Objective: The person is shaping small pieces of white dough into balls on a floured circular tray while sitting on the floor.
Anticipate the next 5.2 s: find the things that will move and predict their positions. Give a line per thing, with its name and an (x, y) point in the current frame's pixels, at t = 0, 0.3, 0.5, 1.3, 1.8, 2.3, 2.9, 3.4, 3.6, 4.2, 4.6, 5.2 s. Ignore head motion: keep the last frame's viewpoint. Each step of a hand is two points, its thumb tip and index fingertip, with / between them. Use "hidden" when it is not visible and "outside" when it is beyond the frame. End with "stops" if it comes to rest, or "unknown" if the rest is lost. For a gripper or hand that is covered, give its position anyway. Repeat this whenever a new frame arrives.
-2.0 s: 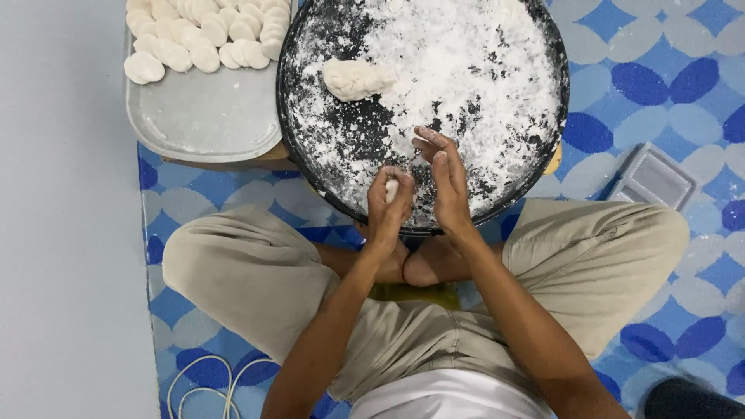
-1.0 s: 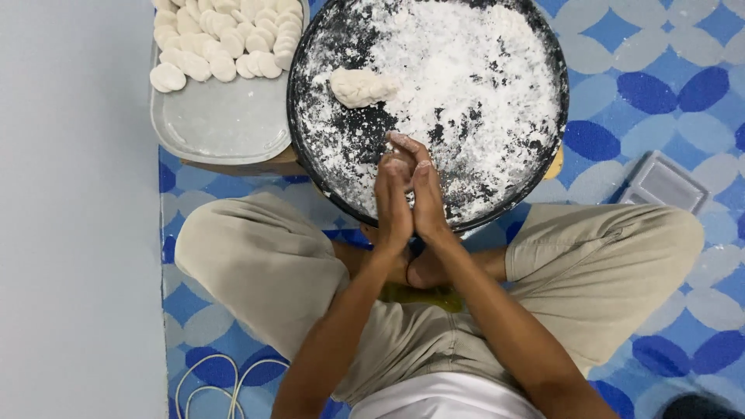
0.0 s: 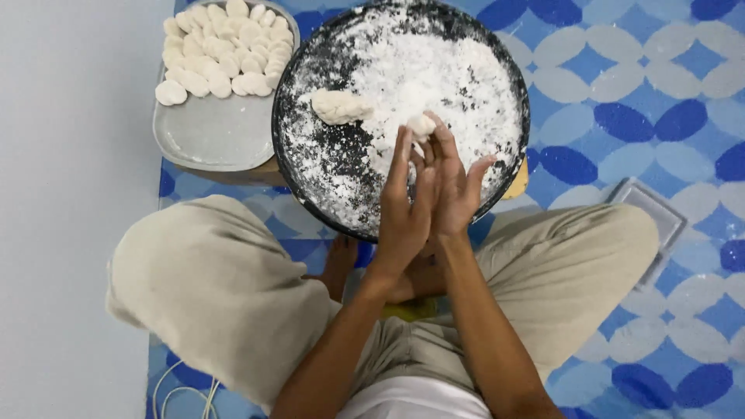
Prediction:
small piece of white dough: (421, 126) (396, 118) (412, 115) (384, 139) (336, 158) (334, 149) (330, 136) (345, 118) (350, 120) (361, 124) (338, 126) (364, 109)
left hand: (431, 169)/(407, 126) (400, 130)/(396, 109) (423, 125)/(412, 108) (393, 143)/(395, 121) (350, 126)/(368, 165) (314, 131)/(344, 170) (270, 92)/(280, 55) (325, 86)/(301, 48) (353, 116)/(346, 58) (341, 116)/(369, 110) (299, 104)/(310, 71) (388, 115)/(363, 83)
right hand: (486, 153)/(423, 113) (463, 177)/(422, 122) (465, 162)/(444, 120) (455, 113)/(412, 87) (404, 117)/(370, 95) (381, 122)/(353, 94) (352, 116)/(328, 66) (348, 138)/(342, 64) (410, 45)/(384, 12) (437, 56)/(398, 24) (363, 130)/(353, 76) (402, 43)/(381, 8)

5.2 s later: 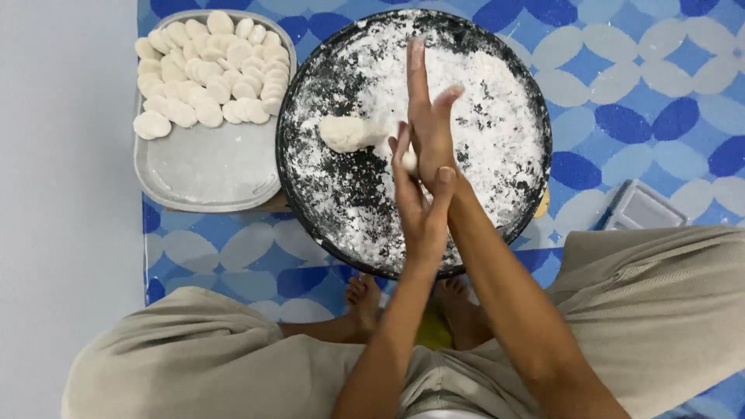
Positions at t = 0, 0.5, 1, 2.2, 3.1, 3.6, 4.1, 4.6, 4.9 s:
small piece of white dough: (409, 161) (412, 164) (418, 168) (409, 174) (417, 165) (383, 162) (388, 182) (397, 175) (372, 162)
left hand: (450, 176)/(401, 128) (413, 176)/(397, 135) (390, 169)/(361, 105) (399, 166)/(418, 147) (444, 167)/(394, 122) (345, 168)/(347, 114) (369, 175)/(345, 110) (395, 167)/(400, 143) (356, 152)/(360, 121)
right hand: (461, 93)/(417, 40) (466, 92)/(412, 30) (478, 85)/(418, 12) (524, 61)/(441, 24) (491, 71)/(428, 35) (460, 110)/(396, 65) (461, 134)/(402, 63) (466, 49)/(419, 28) (408, 120)/(391, 81)

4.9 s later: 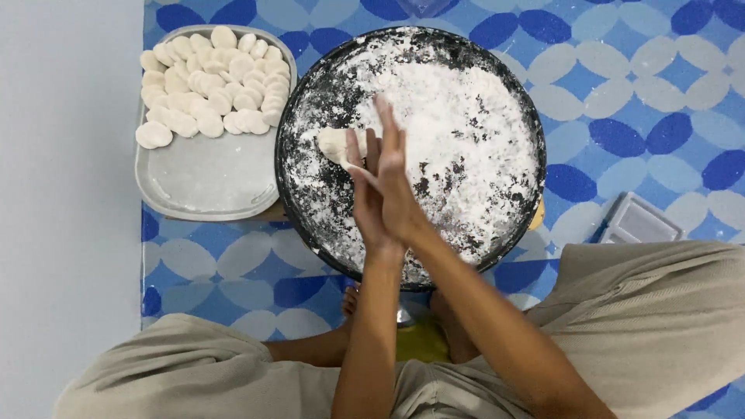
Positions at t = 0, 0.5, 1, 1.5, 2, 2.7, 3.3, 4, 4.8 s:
small piece of white dough: (365, 175) (347, 167) (343, 173) (346, 185) (359, 183) (348, 184) (377, 182) (404, 131) (397, 149)
left hand: (350, 165)/(355, 134) (326, 165)/(333, 123) (313, 170)/(321, 123) (299, 162)/(289, 122) (329, 171)/(324, 137) (317, 181)/(329, 132) (372, 166)/(373, 128) (401, 171)/(399, 149) (323, 185)/(354, 136)
right hand: (399, 135)/(385, 97) (367, 166)/(366, 117) (352, 163)/(358, 107) (428, 194)/(418, 130) (396, 181)/(394, 122) (390, 111)/(389, 70) (428, 99)/(409, 70) (434, 117)/(401, 74) (415, 125)/(368, 84)

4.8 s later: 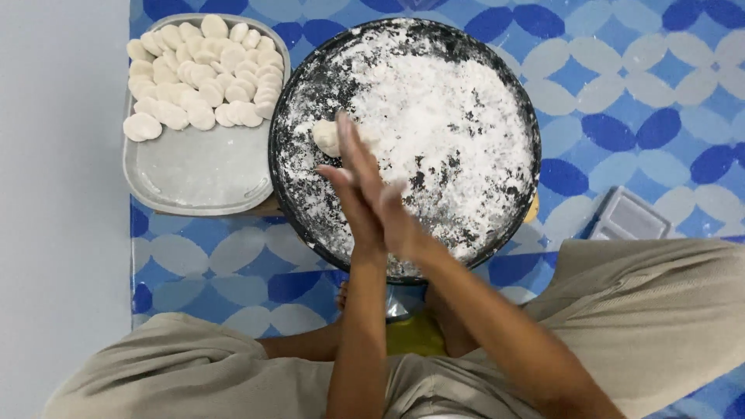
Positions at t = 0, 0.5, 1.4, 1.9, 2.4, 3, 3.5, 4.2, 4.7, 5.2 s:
small piece of white dough: (397, 141) (393, 152) (387, 159) (384, 163) (374, 155) (313, 168) (341, 173) (334, 170) (381, 159) (383, 163)
left hand: (322, 178)/(353, 128) (401, 164)/(391, 153) (404, 188)/(387, 133) (389, 174)/(376, 158) (382, 166)/(383, 138) (287, 173)/(314, 148) (354, 173)/(357, 159) (344, 165)/(334, 143) (349, 157)/(368, 127) (395, 182)/(389, 189)
right hand: (416, 116)/(367, 75) (416, 86)/(381, 55) (432, 110)/(400, 65) (441, 75)/(397, 40) (407, 91)/(382, 68) (343, 181)/(347, 132) (404, 109)/(372, 94) (351, 144)/(369, 95) (409, 125)/(393, 120) (404, 176)/(387, 185)

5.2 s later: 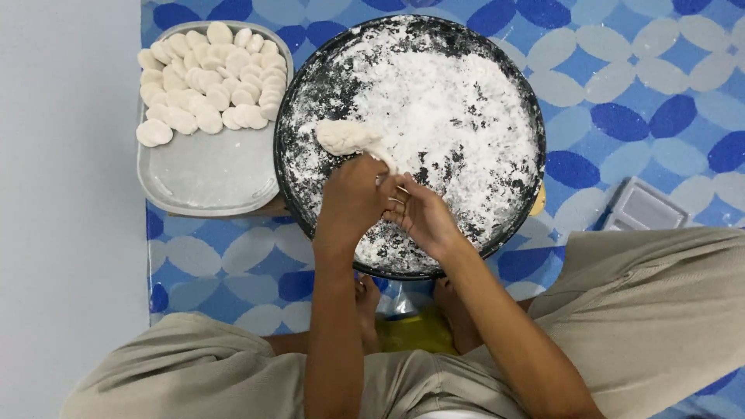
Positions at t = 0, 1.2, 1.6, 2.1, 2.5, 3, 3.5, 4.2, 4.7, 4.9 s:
small piece of white dough: (385, 162) (481, 110) (447, 133) (464, 117) (490, 132) (435, 132) (475, 134) (431, 148) (458, 137) (444, 137)
left hand: (397, 180)/(392, 187) (407, 104)/(474, 78) (422, 117)/(422, 127) (427, 146)/(452, 103) (436, 150)/(452, 138) (418, 118)/(423, 113) (422, 164)/(418, 164) (415, 125)/(422, 155) (450, 158)/(454, 136) (441, 149)/(444, 130)
right hand: (407, 175)/(390, 183) (504, 133)/(453, 145) (469, 156)/(459, 182) (468, 147)/(470, 128) (507, 136)/(517, 121) (456, 157)/(463, 147) (513, 125)/(515, 118) (452, 165)/(454, 158) (468, 128)/(471, 121) (459, 141)/(454, 131)

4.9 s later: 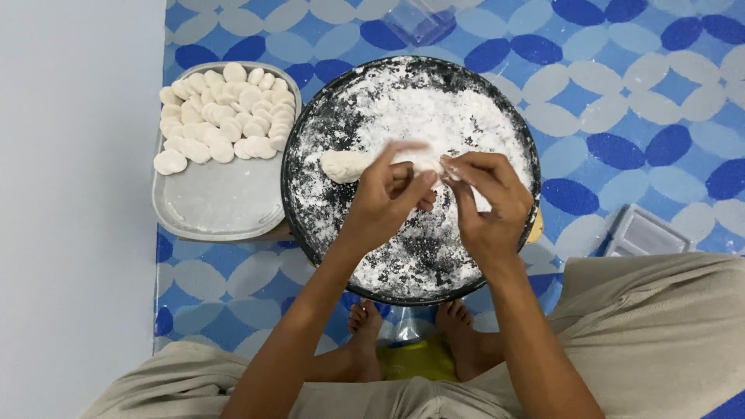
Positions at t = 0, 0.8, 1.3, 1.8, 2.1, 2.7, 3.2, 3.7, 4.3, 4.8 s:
small piece of white dough: (435, 170) (429, 188) (503, 163) (447, 167) (442, 171) (430, 184) (416, 185) (423, 188) (432, 192) (437, 188)
left hand: (433, 180)/(436, 163) (426, 174)/(422, 214) (417, 183)/(420, 172) (431, 195)/(439, 152) (432, 188)/(442, 169) (436, 190)/(445, 175) (424, 184)/(411, 161) (436, 190)/(431, 181) (424, 181)/(439, 190) (440, 197)/(447, 181)
right hand: (450, 173)/(445, 165) (417, 189)/(415, 162) (508, 156)/(494, 156) (436, 187)/(438, 149) (442, 183)/(427, 158) (441, 202)/(431, 152) (418, 203)/(423, 159) (446, 182)/(439, 148) (429, 201)/(423, 168) (466, 182)/(433, 180)

